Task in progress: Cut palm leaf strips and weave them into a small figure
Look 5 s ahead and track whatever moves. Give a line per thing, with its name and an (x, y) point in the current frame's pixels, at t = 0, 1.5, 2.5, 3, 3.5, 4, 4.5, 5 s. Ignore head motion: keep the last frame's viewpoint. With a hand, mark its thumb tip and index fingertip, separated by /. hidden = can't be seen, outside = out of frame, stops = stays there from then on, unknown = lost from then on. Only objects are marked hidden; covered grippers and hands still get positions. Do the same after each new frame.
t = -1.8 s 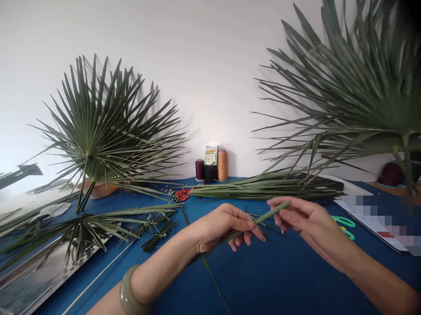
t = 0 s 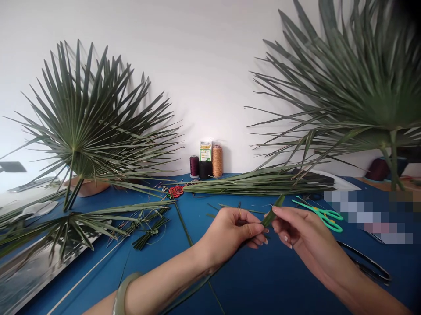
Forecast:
long green palm leaf strip: (262, 227) (273, 250) (274, 209) (274, 224) (252, 234) (190, 173) (233, 229) hidden
left hand: (271, 224)/(265, 231) (261, 286)/(263, 277) (264, 255)/(261, 246) (247, 272)/(244, 262) (216, 275)/(214, 265) (184, 186)/(182, 183) (248, 213)/(257, 189) unknown
right hand: (271, 205)/(279, 229) (306, 187)/(301, 186) (266, 208)/(268, 224) (289, 193)/(287, 195) (310, 183)/(306, 182) (280, 201)/(278, 203) (272, 205)/(265, 213) (281, 205)/(272, 221)

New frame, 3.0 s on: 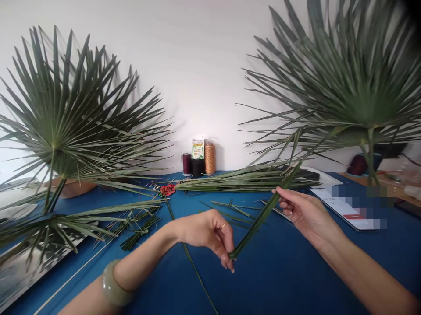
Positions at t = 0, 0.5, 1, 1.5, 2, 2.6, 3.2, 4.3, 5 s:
long green palm leaf strip: (262, 218) (241, 228) (174, 168) (220, 224) hidden (226, 252) (222, 261) (205, 225) (209, 225)
left hand: (235, 265)/(232, 256) (204, 271)/(203, 261) (167, 181)/(166, 179) (234, 208)/(244, 184) unknown
right hand: (277, 188)/(275, 190) (297, 178)/(293, 177) (269, 196)/(267, 198) (260, 200)/(254, 208) (268, 199)/(260, 215) (254, 217)/(250, 217) (252, 213)/(249, 199) (248, 177)/(242, 178) (252, 199)/(251, 197)

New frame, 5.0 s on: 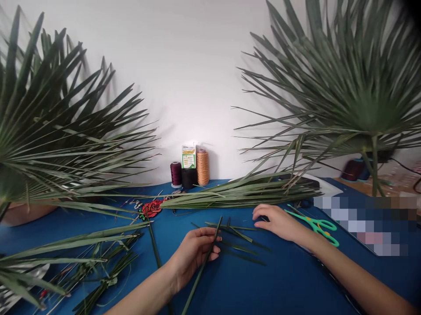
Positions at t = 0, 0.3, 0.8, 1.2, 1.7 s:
long green palm leaf strip: (203, 267) (203, 266) (206, 263) (205, 272) (195, 282)
right hand: (254, 221)/(252, 217) (247, 219)/(246, 215) (246, 206)/(245, 202) (261, 180)/(259, 177) (235, 223)/(231, 229)

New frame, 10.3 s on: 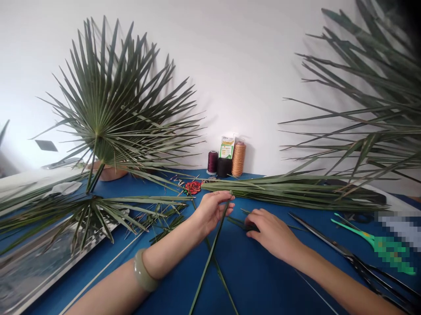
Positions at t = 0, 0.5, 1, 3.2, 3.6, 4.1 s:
long green palm leaf strip: (210, 256) (210, 259) (210, 262) (253, 254) (268, 236) (274, 235)
thin pale wire: (316, 292) (293, 254) (279, 230) (284, 240) stops
right hand: (244, 229)/(247, 229) (233, 234)/(236, 238) (277, 232)/(280, 236) (288, 247)/(286, 245) (287, 249)/(277, 246) (289, 243)/(275, 226)

